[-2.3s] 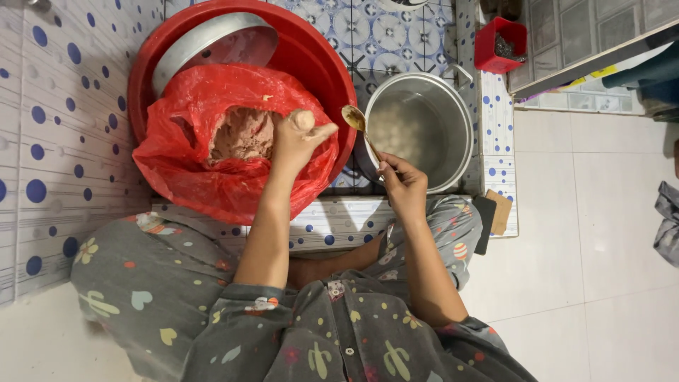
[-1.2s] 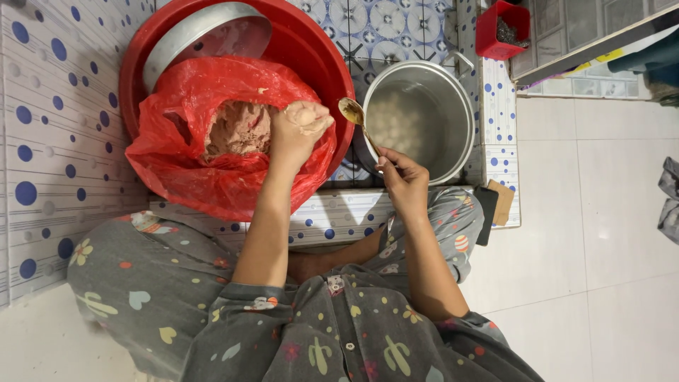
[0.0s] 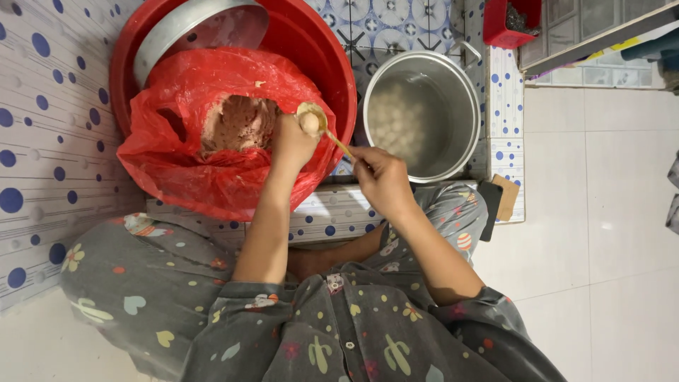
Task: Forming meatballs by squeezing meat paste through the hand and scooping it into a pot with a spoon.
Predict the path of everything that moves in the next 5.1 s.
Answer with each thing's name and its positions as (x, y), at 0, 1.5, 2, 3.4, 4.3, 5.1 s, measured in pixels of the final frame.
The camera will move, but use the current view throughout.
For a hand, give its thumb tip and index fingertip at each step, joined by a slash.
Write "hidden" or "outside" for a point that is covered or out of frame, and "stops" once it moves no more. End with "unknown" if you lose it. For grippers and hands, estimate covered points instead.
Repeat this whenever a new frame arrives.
gold spoon: (327, 133) (418, 127) (416, 121) (423, 123) (365, 129) (362, 126)
handful of meat paste: (297, 124) (259, 121) (262, 120) (254, 106) (256, 99) (261, 100)
left hand: (316, 132)/(314, 123) (265, 119)/(263, 115) (278, 110)/(262, 105) (272, 107)/(274, 110) (263, 79)/(267, 80) (289, 82)/(277, 82)
right hand: (353, 160)/(345, 150) (427, 146)/(425, 139) (425, 141)/(423, 135) (429, 147)/(430, 140) (381, 159)/(380, 148) (379, 157)/(377, 147)

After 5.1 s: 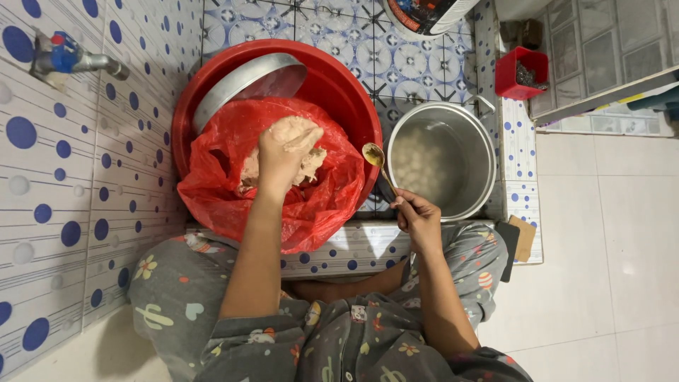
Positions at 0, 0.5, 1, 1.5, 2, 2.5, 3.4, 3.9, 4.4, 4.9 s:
gold spoon: (383, 170) (384, 170) (382, 170) (368, 147) (336, 156) (396, 165) (428, 176) (442, 174) (411, 178) (399, 177)
handful of meat paste: (299, 149) (302, 150) (299, 151) (305, 134) (308, 147) (296, 164) (302, 172) (301, 156) (285, 145) (304, 155)
meatball: hidden hidden (292, 132) (302, 132) (310, 141) (384, 147) hidden hidden hidden hidden
left hand: (325, 135)/(314, 134) (313, 134)/(314, 133) (327, 139)/(313, 139) (333, 136)/(325, 122) (333, 152)/(325, 149) (315, 164)/(303, 162) (312, 179)/(314, 166) (308, 160)/(310, 142) (296, 124)/(279, 124) (319, 129)/(312, 130)
right hand: (398, 198)/(396, 189) (399, 197)/(397, 188) (397, 197)/(396, 187) (387, 180)/(385, 169) (358, 181)/(348, 169) (414, 186)/(408, 176) (437, 194)/(435, 188) (450, 193)/(449, 187) (424, 202)/(423, 194) (413, 203)/(412, 195)

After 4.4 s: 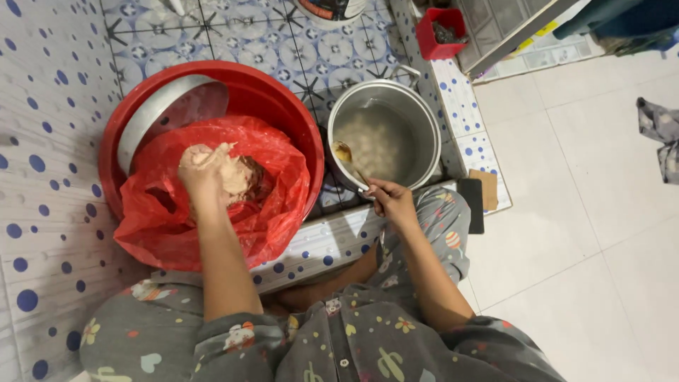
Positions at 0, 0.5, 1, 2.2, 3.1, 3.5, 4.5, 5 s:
gold spoon: (353, 167) (340, 169) (337, 167) (333, 163) (251, 151) (281, 177) (361, 146) (336, 158)
handful of meat paste: (221, 170) (237, 175) (239, 168) (239, 172) (246, 177) (248, 177) (229, 176) (223, 164)
meatball: hidden hidden hidden (223, 156) (234, 159) (260, 168) hidden hidden
left hand: (225, 146)/(208, 151) (243, 146)/(237, 149) (244, 152)/(244, 149) (256, 150)/(241, 165) (267, 158)/(253, 167) (261, 174)/(260, 171) (236, 158)/(231, 162) (227, 147)/(222, 143)
right hand: (372, 187)/(370, 179) (360, 191)/(358, 183) (356, 189)/(354, 181) (353, 185)/(351, 177) (291, 176)/(277, 165) (312, 190)/(303, 182) (376, 167)/(375, 161) (357, 181)/(355, 173)

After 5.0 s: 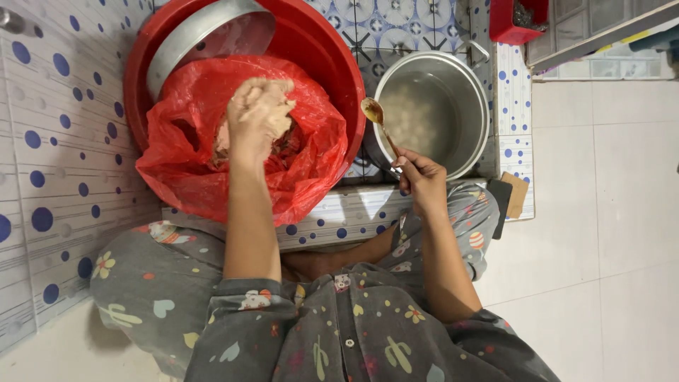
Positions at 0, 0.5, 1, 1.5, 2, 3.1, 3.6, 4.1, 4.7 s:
gold spoon: (383, 128) (381, 131) (382, 130) (383, 131) (382, 130) (324, 104) (327, 130) (407, 136) (345, 147)
handful of meat paste: (269, 108) (284, 114) (291, 121) (289, 113) (288, 115) (300, 133) (288, 122) (286, 120) (301, 119)
meatball: hidden hidden (278, 100) (279, 95) (278, 99) (288, 107) (307, 117) (394, 123) hidden
left hand: (278, 91)/(272, 84) (296, 94)/(294, 95) (315, 101)/(300, 107) (317, 97)/(304, 87) (310, 91)/(304, 95) (323, 114)/(309, 115) (307, 127)/(307, 118) (301, 118)/(293, 120) (282, 78)/(290, 92)
right hand: (400, 158)/(398, 148) (397, 159)/(395, 150) (398, 160)/(397, 150) (399, 159)/(398, 149) (399, 160)/(397, 150) (366, 147)/(353, 133) (360, 154)/(353, 145) (419, 151)/(416, 146) (370, 166)/(362, 159)

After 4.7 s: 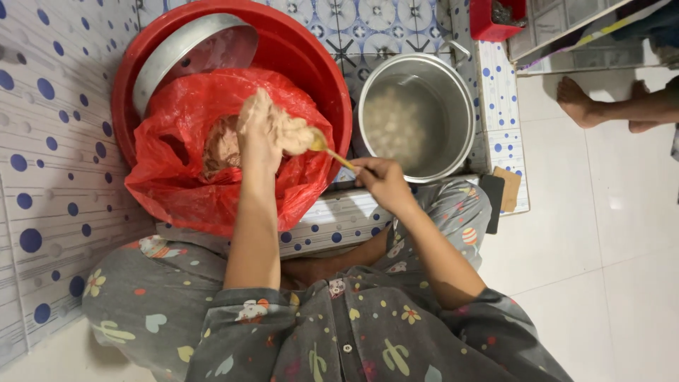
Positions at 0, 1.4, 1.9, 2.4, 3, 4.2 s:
gold spoon: (331, 153) (287, 153) (291, 152) (289, 152) (292, 153) (290, 160)
black smartphone: (491, 203) (479, 197) (492, 195) (491, 190) (501, 184) (491, 188)
brown cardboard piece: (509, 188) (509, 188) (473, 175) stops
handful of meat paste: (282, 128) (252, 165) (259, 163) (257, 163) (260, 163) (253, 168)
left hand: (261, 90)/(270, 103) (250, 132)/(253, 136) (257, 132)/(259, 135) (253, 131)/(257, 135) (255, 128)/(256, 140) (254, 135)/(242, 137)
right hand: (357, 170)/(349, 163) (463, 202)/(493, 198) (484, 204)/(476, 186) (475, 189)/(498, 205) (488, 182)/(523, 180) (477, 187)/(498, 192)

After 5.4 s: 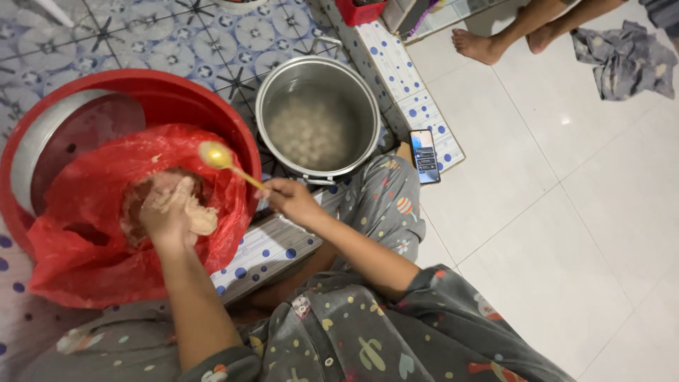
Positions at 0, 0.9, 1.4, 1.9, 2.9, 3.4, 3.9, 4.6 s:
gold spoon: (236, 170) (246, 176) (247, 177) (248, 176) (169, 186) (194, 198) (312, 132) (229, 208)
handful of meat paste: (191, 210) (174, 205) (161, 202) (150, 208) (169, 202) (172, 204) (181, 199) (141, 214)
meatball: hidden hidden hidden hidden (160, 195) (167, 199) (293, 126) hidden
left hand: (191, 178)/(176, 186) (185, 181)/(168, 183) (176, 177)/(168, 179) (146, 182)/(160, 187) (190, 181)/(175, 181) (193, 198)/(186, 194) (191, 188)/(186, 196) (77, 197)/(119, 208)
right hand: (264, 191)/(256, 189) (271, 200)/(267, 202) (271, 201)/(267, 203) (272, 201)/(267, 202) (226, 195)/(201, 191) (236, 202)/(216, 199) (328, 142)/(322, 137) (262, 210)/(250, 206)

